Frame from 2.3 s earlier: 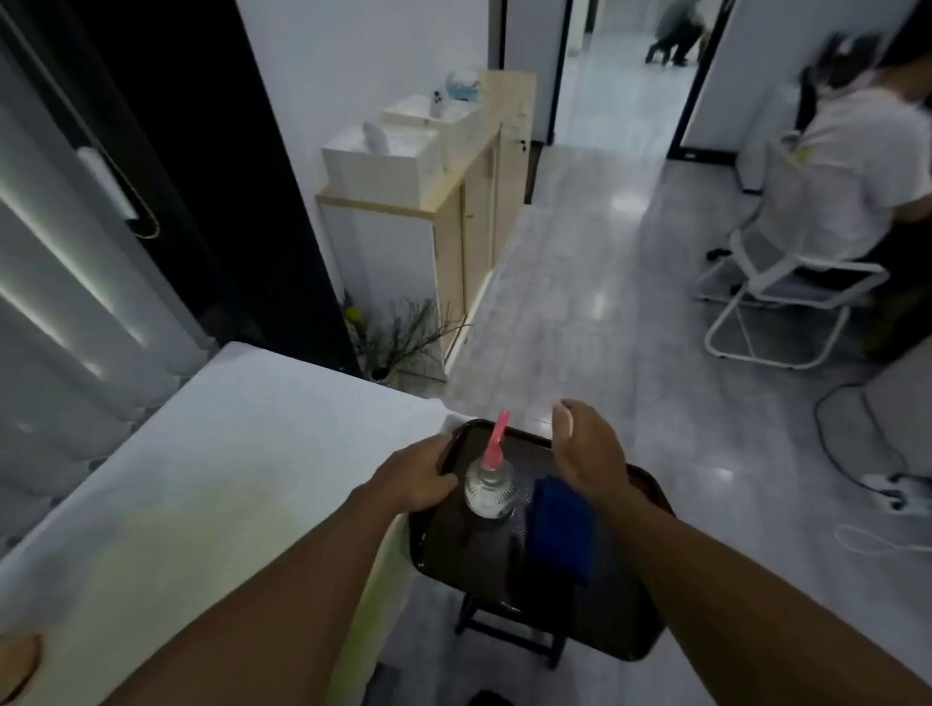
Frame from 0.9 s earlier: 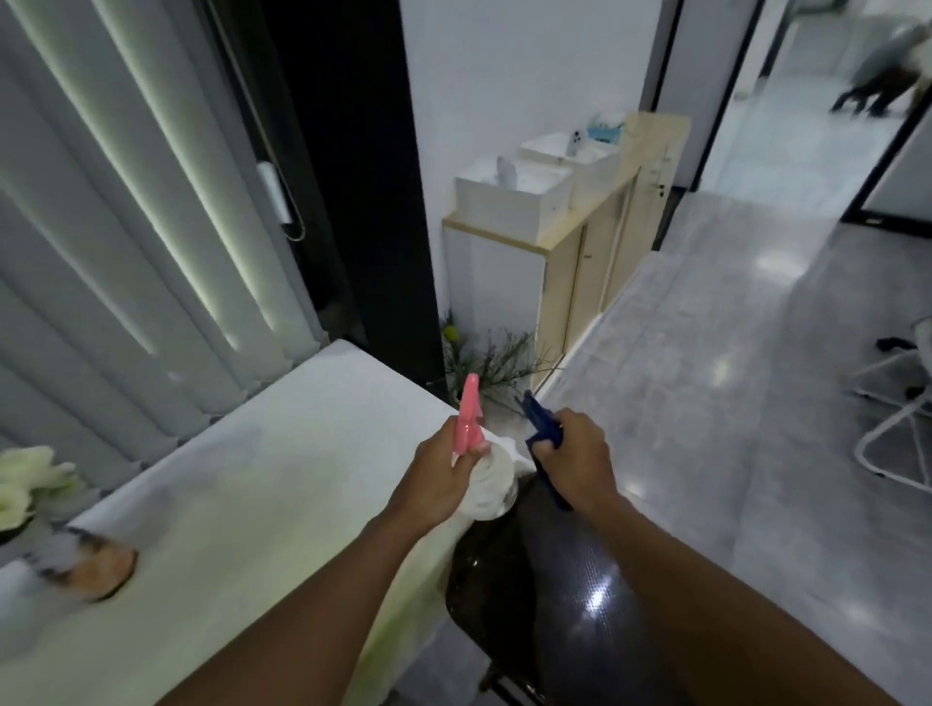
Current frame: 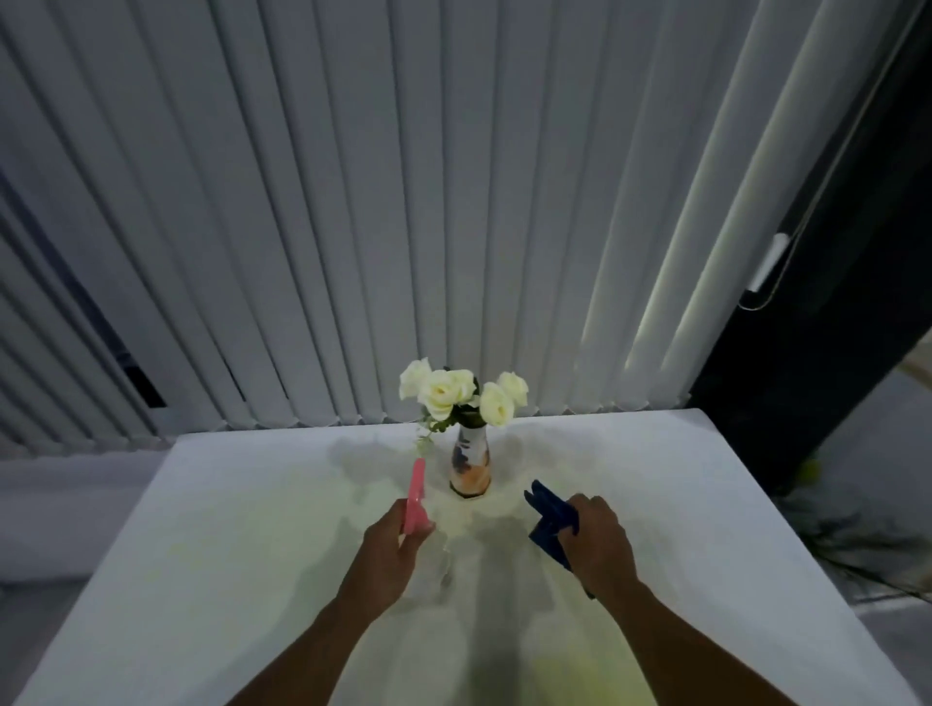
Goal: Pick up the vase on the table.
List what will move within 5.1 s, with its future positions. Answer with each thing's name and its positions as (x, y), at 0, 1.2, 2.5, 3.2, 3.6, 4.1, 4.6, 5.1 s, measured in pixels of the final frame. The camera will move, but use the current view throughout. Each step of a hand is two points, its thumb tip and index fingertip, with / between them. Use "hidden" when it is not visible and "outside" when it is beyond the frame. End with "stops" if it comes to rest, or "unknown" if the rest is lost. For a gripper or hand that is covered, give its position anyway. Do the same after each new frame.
clear spray bottle with pink trigger: (419, 546) (385, 525) (415, 467) (381, 450) (372, 440) (362, 431) (428, 455) (416, 472)
dark blue rag: (553, 524) (524, 512) stops
painted vase with white roses: (469, 451) (466, 438) (490, 325) (497, 314) (499, 316) (499, 323) (466, 309) (471, 319)
left hand: (427, 525)/(424, 521) (392, 476)/(386, 453) (443, 384)/(453, 407) (403, 348)/(415, 389) (405, 339)/(415, 381) (394, 332)/(402, 379) (456, 356)/(465, 392) (442, 378)/(445, 414)
right hand: (572, 527)/(566, 516) (454, 400)/(476, 382) (469, 278)/(488, 263) (485, 264)/(488, 251) (489, 263)/(490, 250) (488, 268)/(489, 256) (434, 253)/(466, 243) (438, 263)/(476, 254)

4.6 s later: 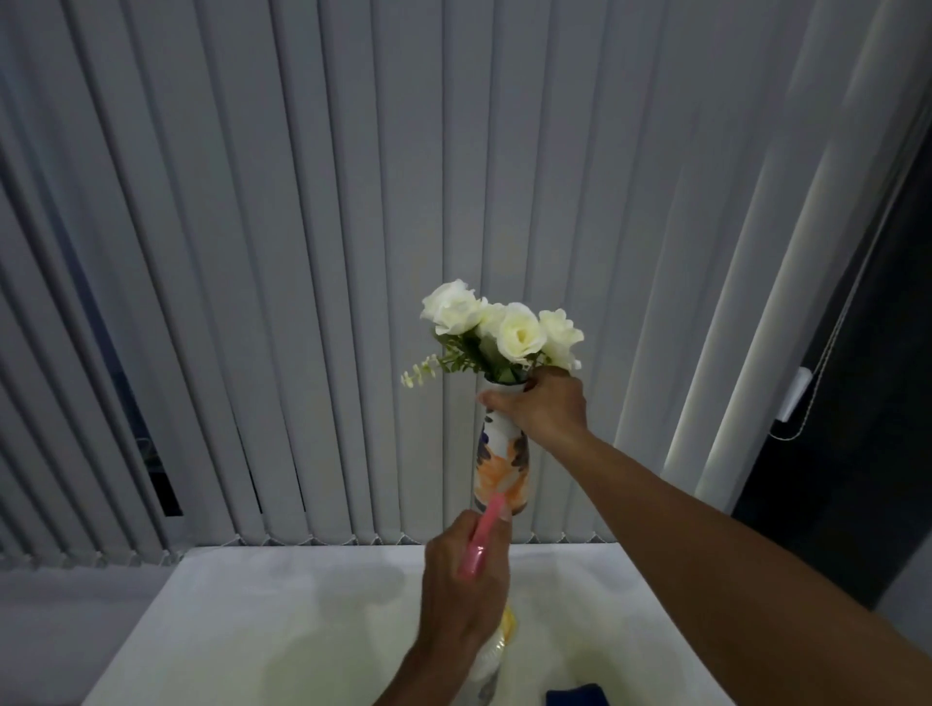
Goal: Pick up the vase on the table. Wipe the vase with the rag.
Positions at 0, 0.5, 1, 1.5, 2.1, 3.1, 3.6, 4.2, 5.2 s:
clear spray bottle with pink trigger: (475, 633) (458, 650) (416, 669) (388, 686) (387, 679) (400, 681) stops
dark blue rag: (577, 697) (577, 697) (577, 697) (577, 697) (577, 697) outside (592, 626) (582, 433) (609, 422)
painted vase with white roses: (502, 441) (506, 450) (512, 508) (493, 577) (488, 587) (498, 596) (499, 566) (514, 428) (511, 408)
left hand: (503, 511)/(509, 547) (487, 534)/(485, 568) (446, 594)/(443, 570) (416, 657)/(405, 627) (401, 667)/(391, 628) (507, 576)/(490, 559) (508, 521)/(489, 519) (535, 363)/(509, 373) (535, 357)/(505, 356)
right hand: (478, 395)/(507, 383) (480, 404)/(515, 392) (497, 471)/(524, 449) (480, 558)/(503, 542) (473, 572)/(493, 558) outside (601, 610)/(597, 600) (545, 407)/(542, 387) (603, 425)/(605, 404)

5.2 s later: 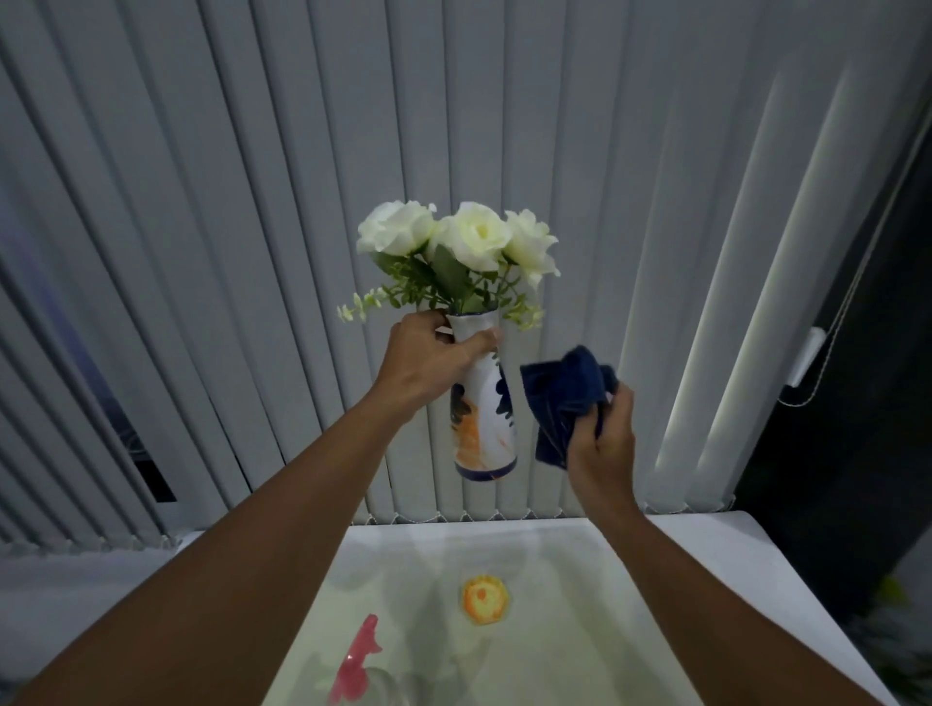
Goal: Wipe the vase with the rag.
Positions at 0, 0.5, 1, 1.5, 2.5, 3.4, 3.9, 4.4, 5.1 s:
dark blue rag: (564, 403) (499, 422) (507, 407) (537, 459) (533, 448) (539, 438) (526, 492) (527, 458) (522, 404)
painted vase with white roses: (479, 386) (482, 374) (496, 367) (505, 388) (506, 404) (508, 404) (501, 404) (500, 404) (492, 391)
left hand: (501, 330)/(473, 330) (505, 315)/(471, 340) (521, 316)/(486, 333) (522, 321)/(488, 337) (540, 351)/(506, 349) (539, 355)/(515, 349) (515, 357)/(509, 343) (533, 343)/(500, 334) (525, 335)/(523, 324)
right hand: (582, 401)/(583, 378) (484, 470)/(465, 435) (493, 443)/(481, 406) (521, 470)/(543, 420) (542, 432)/(518, 424) (545, 419)/(525, 402) (530, 425)/(491, 431) (535, 424)/(519, 423) (536, 376)/(525, 349)

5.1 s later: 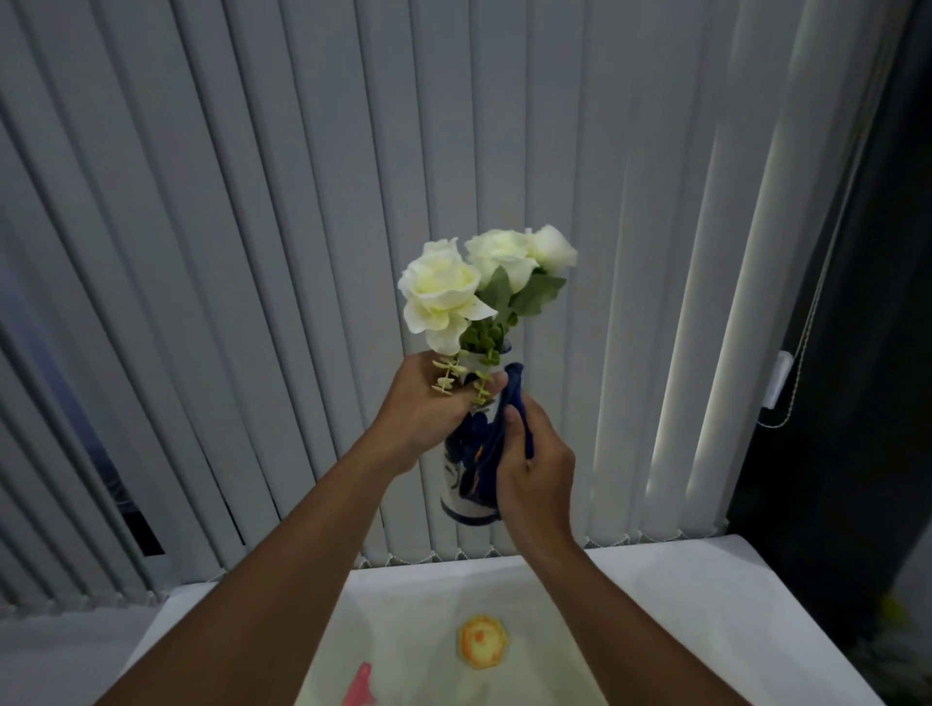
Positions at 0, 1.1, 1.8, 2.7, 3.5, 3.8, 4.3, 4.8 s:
dark blue rag: (492, 444) (484, 486) (466, 431) (476, 516) (488, 448) (511, 513) (502, 482) (472, 452)
painted vase with white roses: (473, 429) (471, 415) (453, 412) (457, 427) (459, 420) (473, 425) (467, 412) (457, 415)
left hand: (501, 375)/(499, 365) (488, 363)/(472, 380) (459, 350)/(465, 362) (462, 370)/(465, 369) (460, 363)/(476, 363) (462, 369)/(485, 370) (482, 361)/(464, 394) (475, 373)/(466, 388)
right hand: (514, 413)/(503, 387) (508, 448)/(501, 442) (478, 396)/(477, 364) (505, 478)/(484, 489) (499, 423)/(488, 406) (518, 465)/(475, 467) (508, 467)/(534, 442) (487, 421)/(491, 380)

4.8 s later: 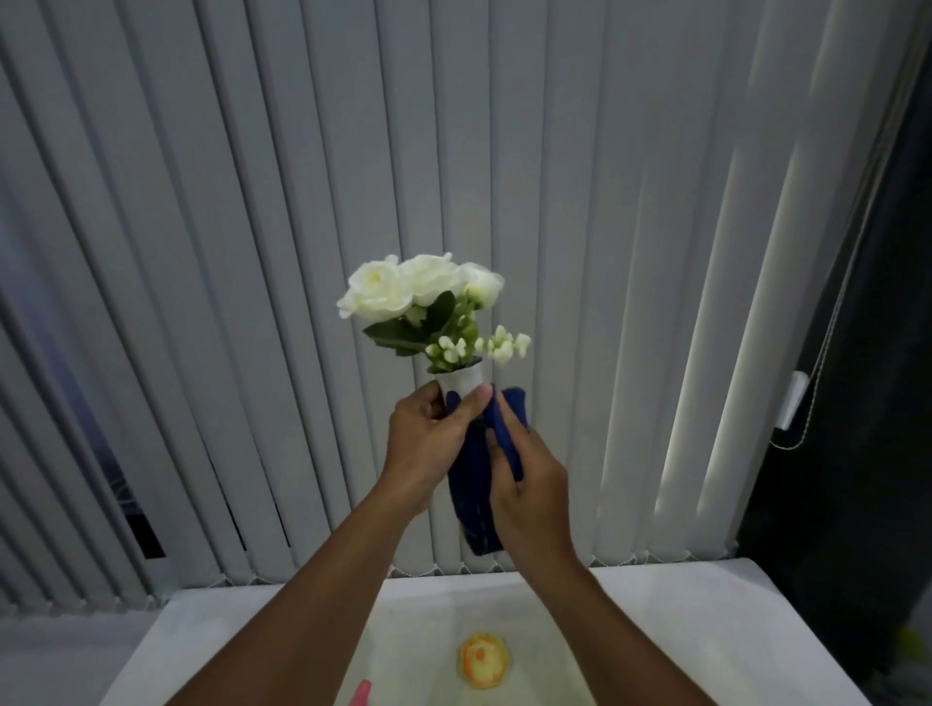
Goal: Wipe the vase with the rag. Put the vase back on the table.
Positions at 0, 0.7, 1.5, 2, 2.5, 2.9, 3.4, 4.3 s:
dark blue rag: (481, 469) (497, 528) (477, 477) (507, 564) (523, 531) (558, 512) (533, 596) (585, 703)
painted vase with white roses: (466, 429) (471, 439) (463, 440) (483, 450) (474, 461) (478, 479) (476, 559) (483, 631)
left hand: (486, 387)/(476, 402) (478, 405)/(482, 392) (487, 396)/(468, 390) (490, 405)/(487, 394) (484, 421)/(473, 402) (487, 449)/(480, 429) (493, 534)/(470, 511) (494, 620)/(475, 591)
right hand: (497, 437)/(502, 395) (520, 498)/(490, 497) (483, 462)/(494, 414) (485, 511)/(479, 495) (531, 505)/(518, 505) (571, 491)/(565, 485) (542, 578)/(531, 551) (591, 675)/(577, 664)

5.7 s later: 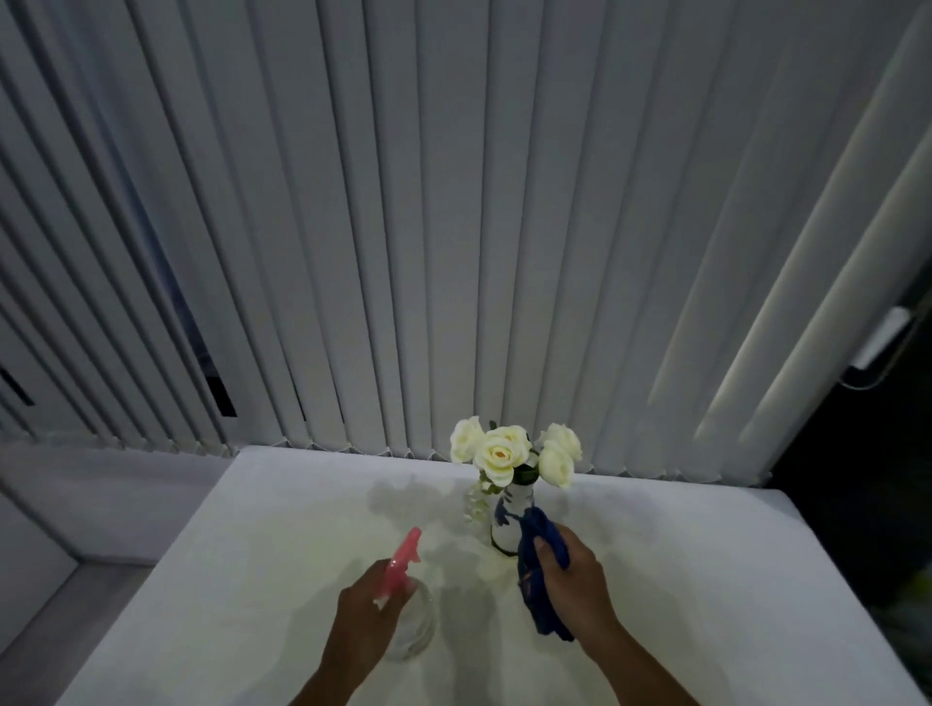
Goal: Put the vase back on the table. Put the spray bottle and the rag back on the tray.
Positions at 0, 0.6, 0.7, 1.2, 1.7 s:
clear spray bottle with pink trigger: (403, 609) (658, 606) (780, 657) outside outside
dark blue rag: (540, 572) (748, 586) (892, 656) outside outside
left hand: (414, 590)/(415, 567) (691, 559)/(691, 541) (793, 589)/(784, 572) outside outside
right hand: (544, 539)/(534, 531) (791, 566)/(779, 545) (926, 625)/(920, 598) outside outside

